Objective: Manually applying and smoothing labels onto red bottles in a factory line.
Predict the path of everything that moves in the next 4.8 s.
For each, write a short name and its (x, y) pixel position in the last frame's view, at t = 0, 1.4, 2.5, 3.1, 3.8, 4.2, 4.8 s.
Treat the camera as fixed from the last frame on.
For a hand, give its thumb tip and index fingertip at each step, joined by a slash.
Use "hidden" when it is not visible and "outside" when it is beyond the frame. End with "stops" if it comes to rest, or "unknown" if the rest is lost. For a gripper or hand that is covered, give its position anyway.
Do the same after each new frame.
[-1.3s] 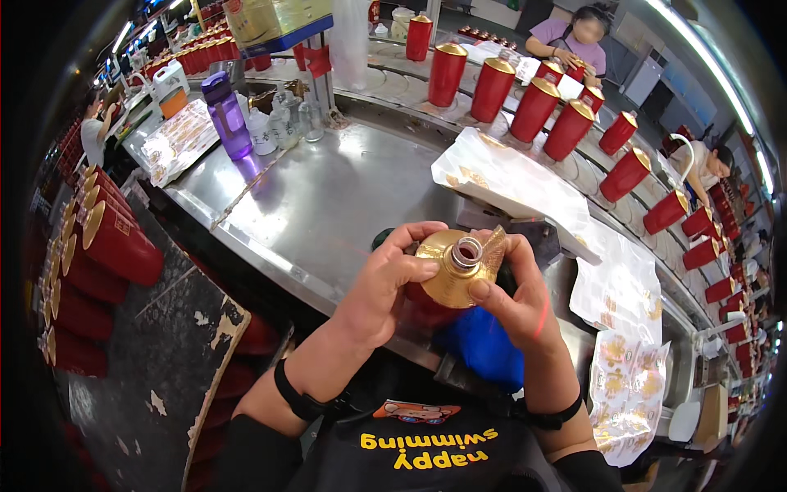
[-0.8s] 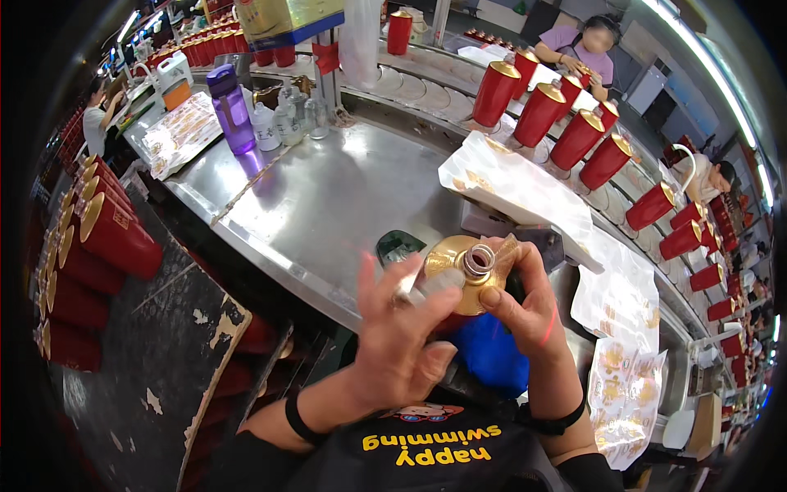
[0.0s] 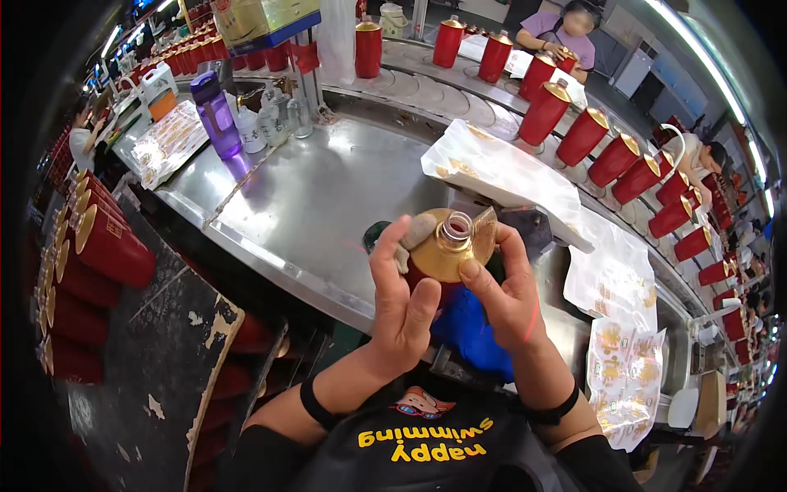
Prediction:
red bottle with gold top: (443, 256) (457, 243) (455, 258) (441, 249) (445, 250) (448, 247) (469, 244)
left hand: (437, 292)/(406, 226) (460, 259)/(441, 201) (465, 285)/(434, 216) (459, 274)/(426, 211) (454, 263)/(433, 206) (460, 268)/(438, 203) (478, 259)/(462, 200)
right hand: (465, 267)/(472, 233) (486, 247)/(484, 220) (478, 277)/(481, 251) (467, 259)/(471, 240) (469, 261)/(474, 228) (473, 268)/(478, 227) (509, 228)/(499, 220)

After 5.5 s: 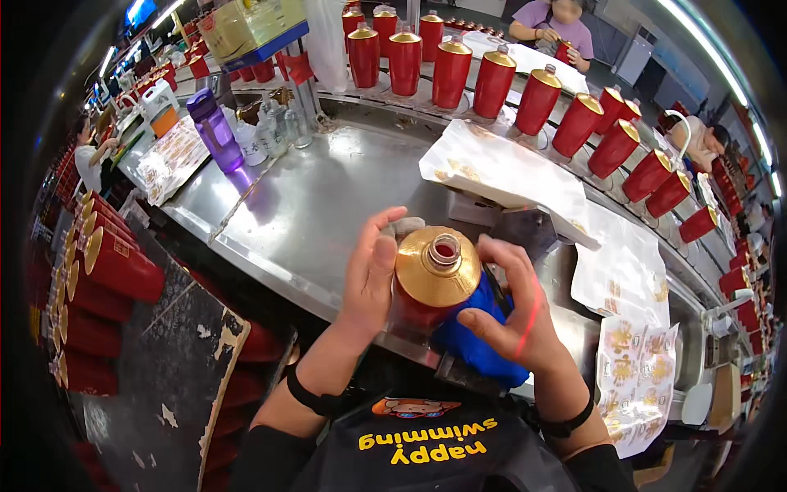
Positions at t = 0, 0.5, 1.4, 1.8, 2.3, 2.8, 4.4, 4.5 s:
left hand: (386, 242)/(405, 212) (435, 285)/(412, 220) (434, 283)/(418, 226) (445, 286)/(419, 228) (424, 274)/(420, 225) (434, 277)/(422, 227) (442, 284)/(420, 226) (443, 284)/(420, 227)
right hand: (457, 320)/(482, 241) (441, 322)/(469, 245) (460, 270)/(465, 244) (466, 267)/(461, 244) stops

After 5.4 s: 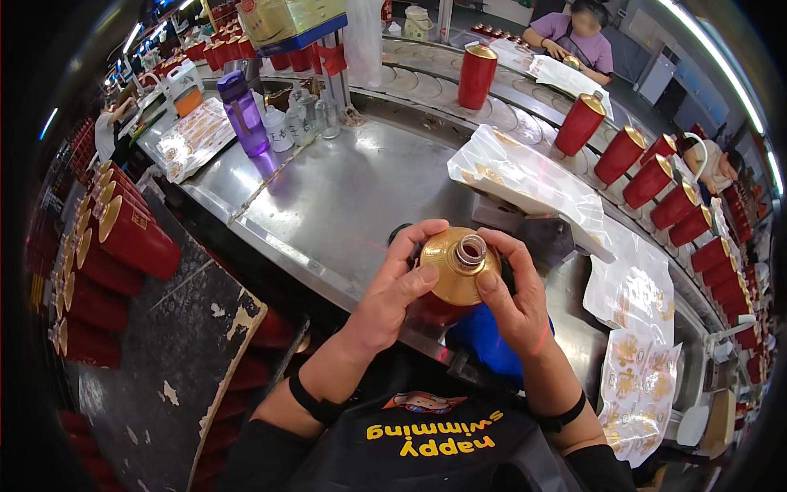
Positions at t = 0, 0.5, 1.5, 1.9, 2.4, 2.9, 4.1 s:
green plastic scraper: hidden hidden hidden hidden (539, 282) (469, 342) (530, 282)
left hand: (431, 262)/(442, 226) (437, 248)/(451, 222) (450, 314)/(434, 267) (463, 330)/(461, 296) (473, 303)/(413, 215) (466, 306)/(439, 221) (473, 313)/(429, 215)
right hand: (478, 278)/(483, 237) (479, 277)/(483, 238) (501, 261)/(480, 235) (499, 265)/(481, 238) (520, 291)/(531, 260) (501, 342)/(491, 335) (521, 276)/(527, 260)

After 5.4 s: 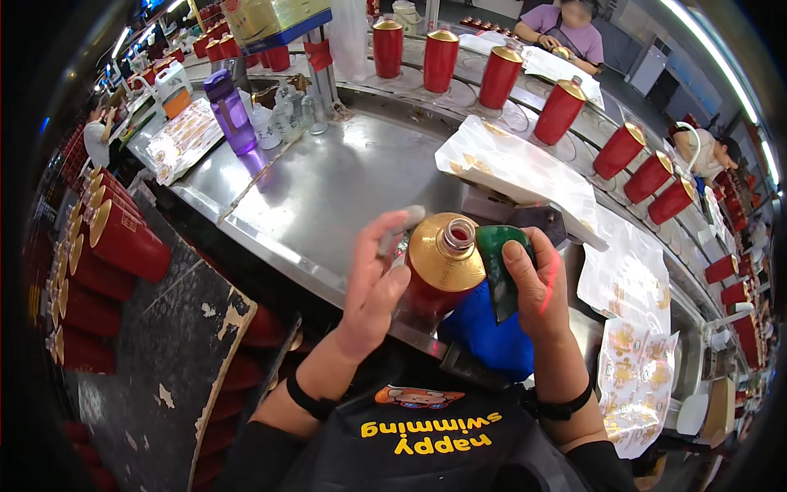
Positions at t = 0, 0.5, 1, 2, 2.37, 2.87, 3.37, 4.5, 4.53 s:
green plastic scraper: (500, 264) (499, 267) (470, 308) (505, 242) (511, 211) (484, 214) (499, 195) (473, 214) (472, 215)
left hand: (413, 279)/(406, 217) (448, 289)/(425, 217) (457, 300)/(421, 214) (461, 295)/(415, 220) (461, 295)/(431, 218) (455, 297)/(446, 221) (448, 289)/(435, 210) (445, 291)/(447, 224) (442, 291)/(435, 221)
right hand: (507, 244)/(499, 247) (508, 245)/(499, 246) (494, 317)/(482, 301) (509, 228)/(511, 221) (508, 205)/(514, 182) (485, 212)/(487, 178) (495, 200)/(499, 175) (494, 192)/(490, 173) (485, 198)/(483, 178)

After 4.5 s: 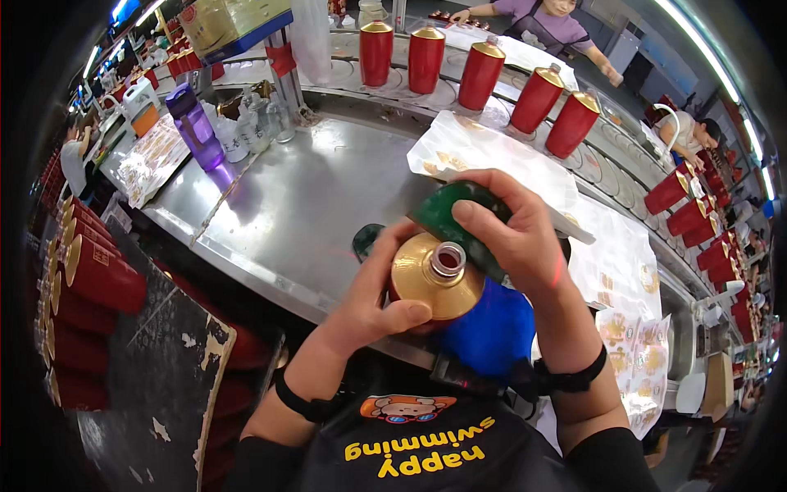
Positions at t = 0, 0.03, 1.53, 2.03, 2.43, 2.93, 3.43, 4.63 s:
green plastic scraper: (453, 221) (451, 222) (448, 220) (436, 195) (469, 210) (494, 309) (488, 350) (491, 280)
left hand: (428, 309)/(425, 232) (424, 309)/(412, 230) (454, 316)/(418, 234) (447, 320)/(432, 235) (440, 316)/(435, 236) (436, 316)/(436, 234) (435, 317)/(434, 234) (443, 325)/(400, 229)
right hand: (474, 197)/(468, 175) (465, 204)/(461, 181) (461, 201)/(458, 177) (434, 203)/(417, 179) (467, 200)/(458, 186) (505, 321)/(509, 306) (494, 350)/(493, 323) (496, 300)/(499, 274)

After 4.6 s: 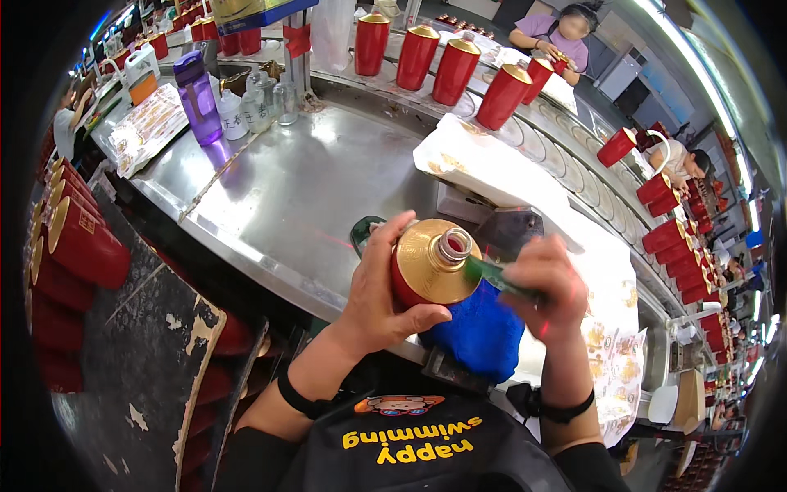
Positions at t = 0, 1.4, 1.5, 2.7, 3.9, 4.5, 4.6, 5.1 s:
red bottle with gold top: (435, 264) (427, 262) (428, 261) (414, 261) (419, 255) (411, 252) (409, 255) (406, 258)
green plastic scraper: (498, 277) (458, 303) (453, 310) hidden hidden hidden hidden hidden
left hand: (447, 317)/(411, 222) (448, 308)/(392, 230) (448, 309)/(393, 229) (410, 315)/(381, 257) (441, 278)/(409, 203) (454, 335)/(434, 286) (447, 335)/(424, 284) (428, 321)/(388, 265)
right hand: (501, 296)/(507, 272) (466, 342)/(467, 321) (468, 345)/(468, 327) (414, 315)/(445, 214) (409, 310)/(445, 220) stops

